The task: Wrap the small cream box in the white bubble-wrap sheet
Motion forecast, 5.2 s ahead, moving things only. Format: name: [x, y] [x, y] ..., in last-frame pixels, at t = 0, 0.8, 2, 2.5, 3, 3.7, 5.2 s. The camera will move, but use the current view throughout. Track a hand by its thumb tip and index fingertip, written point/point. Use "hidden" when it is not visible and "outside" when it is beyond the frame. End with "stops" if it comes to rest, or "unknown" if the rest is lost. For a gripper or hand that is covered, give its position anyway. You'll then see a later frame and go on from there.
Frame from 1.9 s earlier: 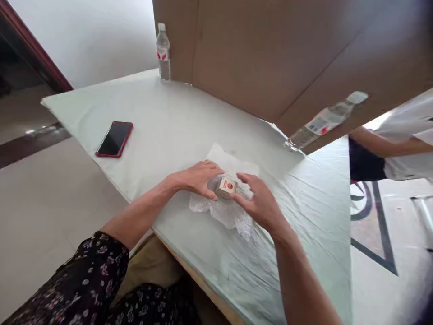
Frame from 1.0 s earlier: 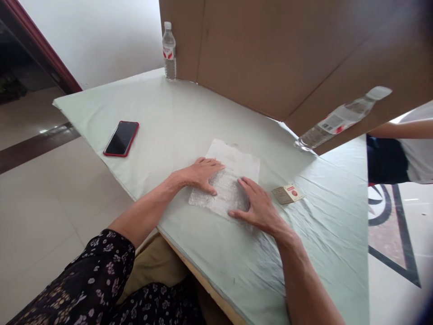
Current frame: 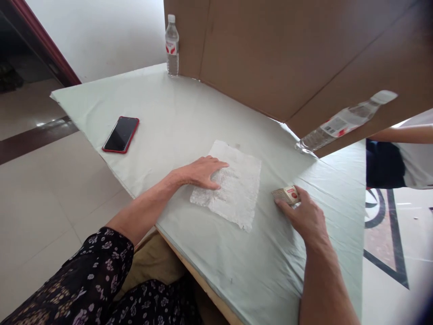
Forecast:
small cream box with red logo: [288, 196] [232, 180] [231, 181] [229, 182] [228, 183] [228, 183] [234, 191]
white bubble-wrap sheet: [228, 183] [228, 183] [228, 183] [228, 183] [228, 183] [226, 182] [238, 181]
left hand: [217, 185]/[229, 167] [210, 174]/[214, 172] [217, 174]/[224, 173] [212, 177]/[222, 175] [212, 175]/[221, 175] [219, 172]/[223, 174] [233, 186]/[226, 185]
right hand: [276, 196]/[289, 187] [229, 187]/[234, 169] [232, 210]/[226, 208] [231, 186]/[233, 174] [231, 200]/[236, 183] [226, 214]/[221, 212] [241, 191]/[244, 183]

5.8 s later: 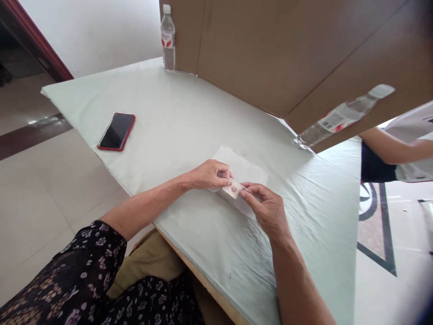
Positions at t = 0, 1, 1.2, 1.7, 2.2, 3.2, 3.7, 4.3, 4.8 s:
white bubble-wrap sheet: [238, 180] [236, 178] [236, 178] [233, 176] [239, 177] [247, 189] [244, 185] [243, 184] [239, 178]
left hand: [231, 184]/[225, 184] [223, 181]/[226, 173] [210, 175]/[217, 172] [209, 178]/[203, 170] [220, 179]/[217, 174] [230, 192]/[229, 189] [235, 193]/[232, 191] stops
right hand: [241, 191]/[242, 195] [230, 194]/[226, 188] [227, 196]/[223, 185] [224, 192]/[222, 187] [226, 193]/[221, 186] [261, 210]/[265, 203] [247, 195]/[263, 180] [244, 190]/[257, 175] [242, 188]/[244, 177]

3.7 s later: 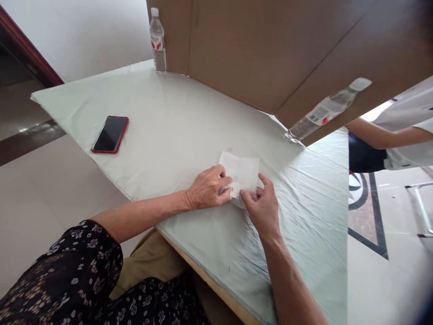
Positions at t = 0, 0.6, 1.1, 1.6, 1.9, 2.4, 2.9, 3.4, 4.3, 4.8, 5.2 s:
white bubble-wrap sheet: [238, 180] [237, 179] [233, 173] [235, 175] [234, 173] [233, 176] [233, 176] [233, 174] [227, 195] [235, 187] [235, 186]
left hand: [229, 188]/[227, 186] [229, 190]/[230, 184] [227, 189]/[229, 186] [225, 190]/[233, 177] [232, 185]/[232, 174] [229, 188]/[232, 182] [228, 188]/[233, 182] [229, 188]/[234, 182] [219, 190]/[226, 186] [227, 197]/[232, 185] [228, 198]/[235, 183]
right hand: [242, 189]/[257, 174] [238, 184]/[250, 169] [236, 182]/[237, 172] [231, 192]/[231, 172] [232, 195]/[232, 171] [241, 182]/[244, 167] [243, 176]/[245, 167] [230, 164]/[235, 166] [226, 203]/[227, 185] [239, 186]/[241, 178] [241, 190]/[237, 184]

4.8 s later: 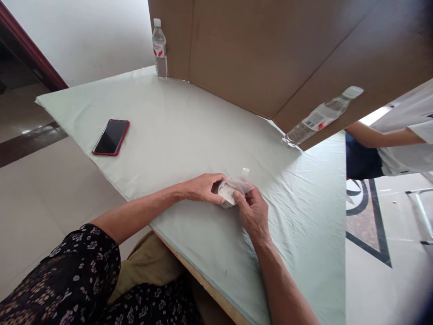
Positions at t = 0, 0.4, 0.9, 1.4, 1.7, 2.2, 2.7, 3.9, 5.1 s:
small cream box with red logo: [228, 194] [228, 194] [228, 194] [228, 193] [227, 192] [224, 197] [223, 197] [221, 186] [220, 184]
white bubble-wrap sheet: [233, 191] [233, 190] [232, 190] [231, 189] [231, 189] [226, 192] [224, 194] [220, 186] [223, 184]
left hand: [225, 201]/[230, 189] [226, 202]/[233, 187] [225, 202]/[235, 187] [227, 202]/[234, 189] [228, 196]/[234, 185] [229, 195]/[233, 187] [227, 198]/[227, 188] [223, 177]/[223, 179] [211, 190]/[226, 165]
right hand: [236, 190]/[239, 182] [239, 195]/[235, 188] [242, 192]/[238, 187] [246, 191]/[251, 176] [235, 192]/[244, 174] [237, 189]/[236, 175] [235, 179]/[237, 169] [230, 191]/[226, 186] [223, 193]/[234, 173]

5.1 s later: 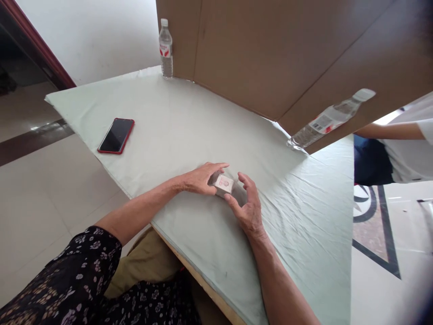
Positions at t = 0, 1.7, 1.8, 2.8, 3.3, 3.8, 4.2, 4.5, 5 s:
small cream box with red logo: [223, 185] [221, 181] [218, 179] [219, 191] [224, 194] [226, 191] stops
white bubble-wrap sheet: [226, 185] [223, 180] [219, 179] [228, 181] [233, 183] [237, 182] [234, 181] [229, 182] [231, 188]
left hand: [213, 191]/[229, 166] [218, 190]/[234, 169] [217, 189]/[236, 169] [225, 175]/[228, 176] [229, 180]/[220, 177] [201, 167]/[201, 169] [216, 172]/[223, 167] [223, 172]/[227, 177] [212, 195]/[230, 177]
right hand: [226, 194]/[237, 175] [228, 184]/[221, 183] [227, 181]/[220, 183] [264, 150]/[264, 151] [244, 181]/[243, 189] [259, 189]/[266, 184] [245, 188]/[251, 178] [236, 207]/[232, 198] [223, 196]/[228, 179]

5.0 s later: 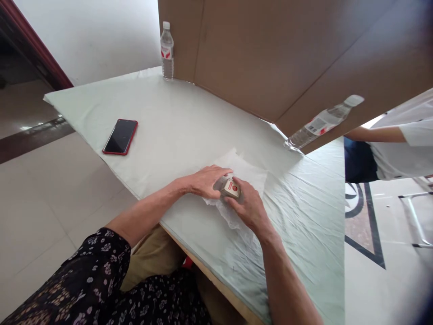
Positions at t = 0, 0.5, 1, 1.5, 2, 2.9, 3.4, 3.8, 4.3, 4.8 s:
small cream box with red logo: [230, 189] [287, 211] [287, 211] [287, 211] [269, 196] [230, 186] [232, 187] [231, 183] [231, 193] [227, 189]
white bubble-wrap sheet: [236, 188] [228, 186] [228, 186] [228, 186] [228, 186] [228, 186] [230, 179] [232, 173] [235, 180] [233, 176]
left hand: [218, 194]/[234, 177] [222, 205]/[231, 175] [223, 203]/[229, 171] [214, 203]/[223, 172] [215, 203]/[225, 170] [212, 199]/[223, 172] [227, 185]/[232, 174] [229, 179]/[226, 180] [229, 183]/[223, 183] [227, 183]/[222, 183]
right hand: [228, 196]/[232, 179] [283, 206]/[297, 194] [229, 209]/[233, 184] [247, 208]/[247, 189] [262, 200]/[271, 184] [234, 196]/[240, 176] [240, 201]/[235, 200] [239, 180]/[240, 184] [239, 186]/[239, 190] [232, 191]/[229, 189]

